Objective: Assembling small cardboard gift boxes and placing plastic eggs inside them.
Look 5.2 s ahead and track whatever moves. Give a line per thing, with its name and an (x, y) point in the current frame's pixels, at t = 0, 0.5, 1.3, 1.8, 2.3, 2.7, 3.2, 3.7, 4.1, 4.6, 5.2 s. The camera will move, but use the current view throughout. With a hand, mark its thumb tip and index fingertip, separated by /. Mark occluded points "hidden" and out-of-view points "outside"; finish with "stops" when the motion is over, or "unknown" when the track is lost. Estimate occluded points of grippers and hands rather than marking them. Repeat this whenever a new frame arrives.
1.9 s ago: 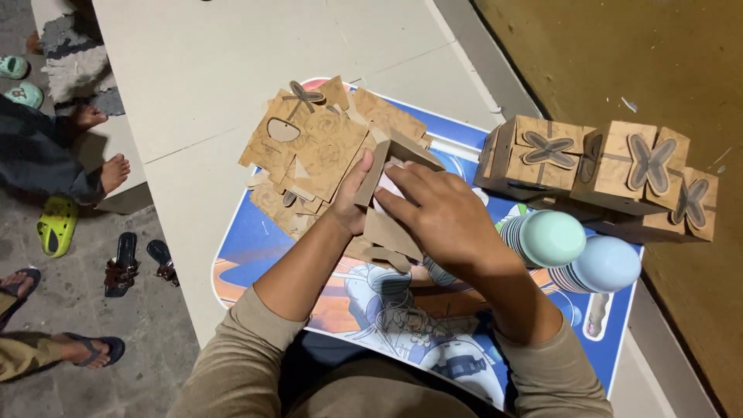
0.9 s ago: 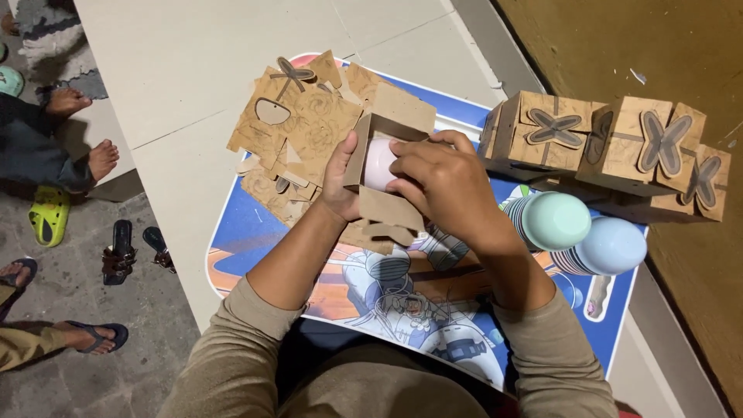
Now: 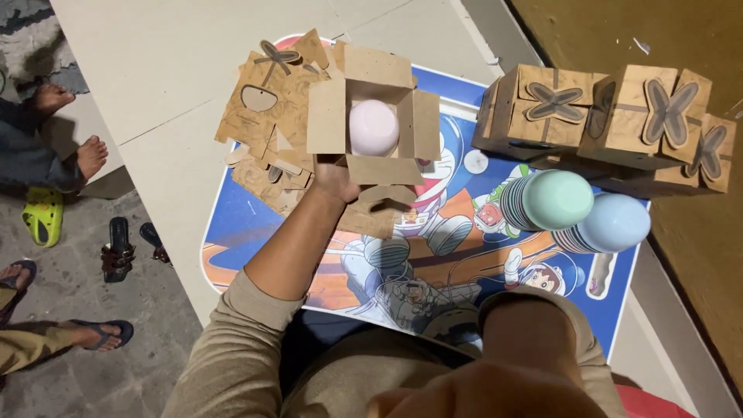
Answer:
brown cardboard gift box with butterfly clasp: (374, 125) (358, 101) (423, 120) (421, 157) (418, 175) (401, 146) (406, 137) (418, 146) (441, 156) (436, 154) (437, 138)
pale pink plastic egg cup: (373, 128) (359, 107) (414, 123) (416, 156) hidden hidden hidden hidden hidden hidden hidden
left hand: (329, 107)/(393, 104) (339, 125)/(369, 111) (319, 137)/(380, 105) (365, 123)/(381, 108) (407, 193)/(411, 102) (387, 149)/(377, 101) (382, 141)/(368, 102) (402, 159)/(399, 130) (422, 184)/(413, 111) (416, 159)/(409, 105) (414, 171)/(403, 101)
right hand: (427, 258)/(433, 253) (396, 226)/(394, 232) (435, 155)/(459, 124) (451, 162)/(461, 134) (450, 156)/(467, 127) (465, 156)/(464, 122) (419, 189)/(458, 118) (477, 157)/(472, 119) (509, 147)/(457, 118) (488, 139)/(457, 116) (451, 170)/(463, 127)

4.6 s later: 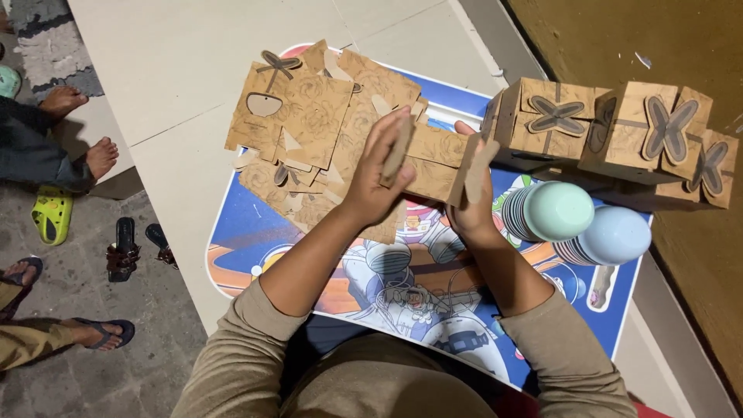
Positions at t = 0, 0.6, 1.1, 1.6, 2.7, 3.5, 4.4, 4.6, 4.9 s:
brown cardboard gift box with butterfly clasp: (437, 163) (438, 147) (430, 168) (424, 168) (418, 172) (423, 171) stops
left hand: (416, 168)/(410, 116) (414, 180)/(405, 111) (421, 175)/(414, 164) (416, 169)/(411, 166) (405, 157)/(416, 139) (406, 180)/(412, 159) (406, 168)/(416, 165) (405, 168)/(418, 167) (409, 168)/(421, 169)
right hand: (488, 149)/(458, 126) (452, 178)/(464, 137) (459, 160)/(460, 133) (438, 168)/(445, 151) (430, 176)/(432, 171) (438, 189)/(433, 169) (460, 191)/(436, 175) (433, 189)/(437, 181) (442, 170)/(447, 175)

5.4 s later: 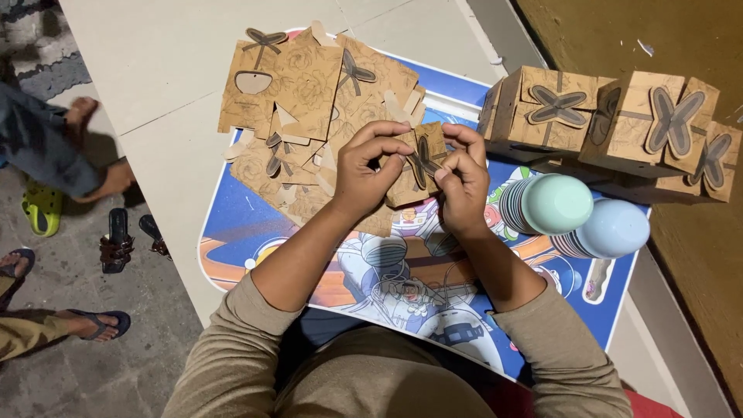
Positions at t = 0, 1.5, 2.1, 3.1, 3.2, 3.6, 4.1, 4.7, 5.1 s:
left hand: (403, 153)/(410, 152) (419, 191)/(405, 116) (434, 214)/(392, 97) (434, 202)/(417, 120) (433, 189)/(417, 125) (417, 165)/(408, 110) (423, 169)/(413, 143) (381, 183)/(408, 107) (382, 155)/(416, 130)
right hand: (438, 172)/(447, 183) (441, 160)/(466, 119) (447, 160)/(464, 117) (434, 166)/(466, 121) (432, 165)/(464, 122) (434, 161)/(463, 124) (428, 172)/(445, 133) (429, 171)/(447, 126) (446, 161)/(447, 119)

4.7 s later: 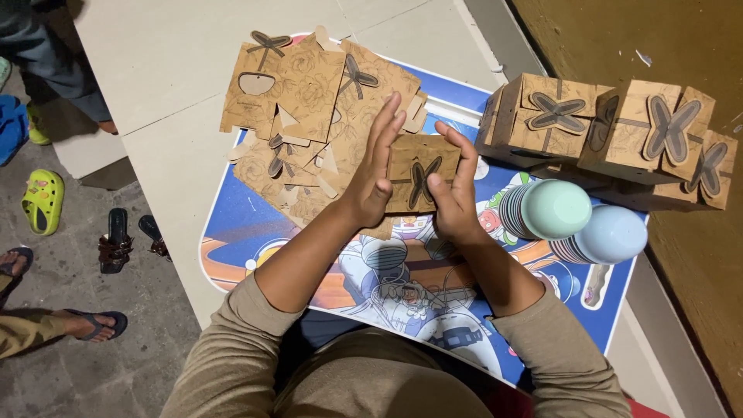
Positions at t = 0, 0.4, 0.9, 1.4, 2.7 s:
brown cardboard gift box with butterfly clasp: (419, 173) (420, 173) (402, 126) (428, 144) (586, 109)
left hand: (382, 185)/(409, 110) (383, 157)/(417, 133) (355, 116)/(364, 88) (419, 205)/(387, 94) (535, 134)/(530, 27)
right hand: (429, 174)/(447, 130) (446, 164)/(448, 123) (448, 175)/(461, 120) (465, 157)/(456, 124) (429, 162)/(420, 159)

